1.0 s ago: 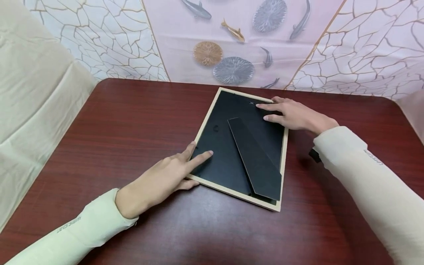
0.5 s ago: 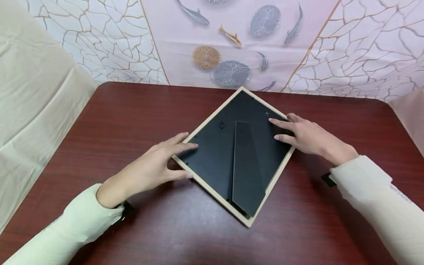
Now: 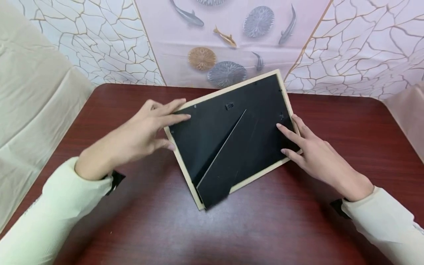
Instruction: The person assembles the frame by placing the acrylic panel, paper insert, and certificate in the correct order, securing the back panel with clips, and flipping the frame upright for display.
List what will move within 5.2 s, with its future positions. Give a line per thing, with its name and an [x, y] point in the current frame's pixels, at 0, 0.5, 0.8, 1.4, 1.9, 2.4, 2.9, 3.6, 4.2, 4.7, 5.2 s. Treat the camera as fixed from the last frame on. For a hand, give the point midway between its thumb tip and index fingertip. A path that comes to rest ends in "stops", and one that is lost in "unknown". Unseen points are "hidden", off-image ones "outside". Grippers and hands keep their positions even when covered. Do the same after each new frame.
wooden picture frame with black stand: [232, 138] [246, 119] [253, 124] [256, 113] [260, 109] [259, 104] [257, 103] [258, 103] [253, 110] [254, 118] [255, 117]
left hand: [188, 133] [186, 109] [190, 109] [194, 101] [196, 95] [196, 96] [207, 107] [222, 99] [243, 97] [261, 120] [273, 173]
right hand: [283, 138] [285, 136] [277, 133] [241, 137] [248, 145] [255, 151] [337, 107] [353, 116] [309, 162] [267, 149] [250, 57]

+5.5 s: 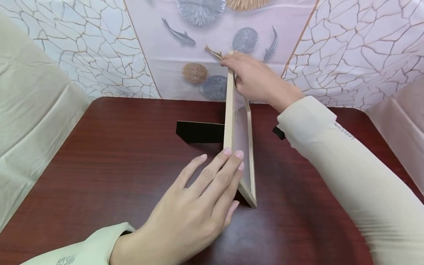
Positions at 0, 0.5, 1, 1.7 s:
wooden picture frame with black stand: [240, 128] [236, 138] [237, 129] hidden
left hand: [242, 181] [192, 153] [182, 120] unknown
right hand: [235, 69] [268, 77] [295, 91] unknown

